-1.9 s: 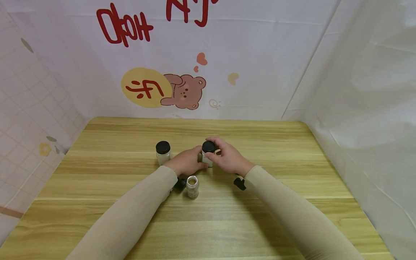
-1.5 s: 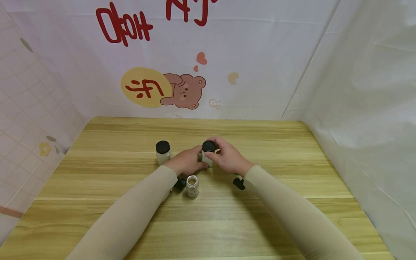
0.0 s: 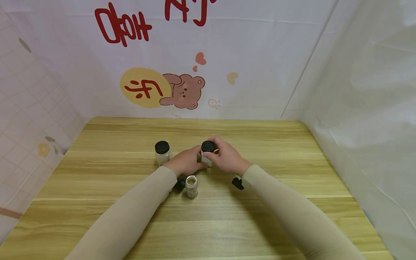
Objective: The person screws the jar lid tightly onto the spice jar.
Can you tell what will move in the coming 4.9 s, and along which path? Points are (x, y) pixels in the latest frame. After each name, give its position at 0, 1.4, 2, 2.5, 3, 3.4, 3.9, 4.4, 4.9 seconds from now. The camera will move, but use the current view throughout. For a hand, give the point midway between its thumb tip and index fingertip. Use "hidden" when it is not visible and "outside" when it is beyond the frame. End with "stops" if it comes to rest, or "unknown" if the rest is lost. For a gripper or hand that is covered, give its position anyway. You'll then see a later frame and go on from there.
left hand: (208, 158) (208, 159) (209, 158) (208, 159) (204, 160) (201, 156) (192, 163) (187, 177) (191, 187)
right hand: (205, 149) (205, 150) (206, 150) (206, 149) (207, 146) (213, 148) (228, 156) (236, 166) (239, 169)

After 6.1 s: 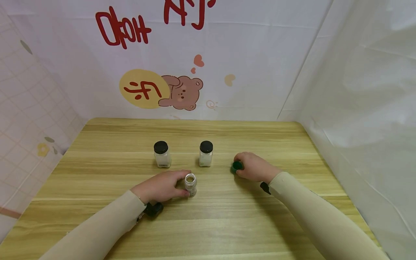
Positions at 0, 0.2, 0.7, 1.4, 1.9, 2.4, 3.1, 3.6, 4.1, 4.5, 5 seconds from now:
green jar lid: (237, 167) (236, 166) (232, 166) (226, 166) (222, 169) (218, 171) (212, 174) (207, 177) (203, 177) stops
right hand: (237, 169) (235, 168) (231, 168) (225, 170) (222, 172) (217, 175) (212, 179) (207, 180) (202, 181) stops

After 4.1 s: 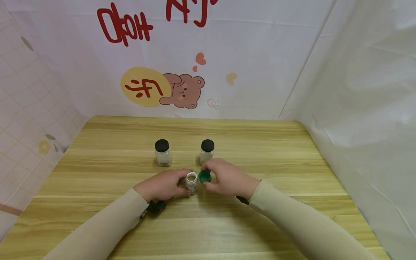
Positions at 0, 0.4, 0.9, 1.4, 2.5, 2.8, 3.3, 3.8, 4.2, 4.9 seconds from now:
green jar lid: (205, 176) (204, 176) (204, 176) (204, 176) (200, 175) (199, 175) (197, 174) (196, 175) stops
right hand: (204, 179) (202, 180) (202, 180) (201, 180) (195, 179) (195, 179) (193, 180) (191, 181) stops

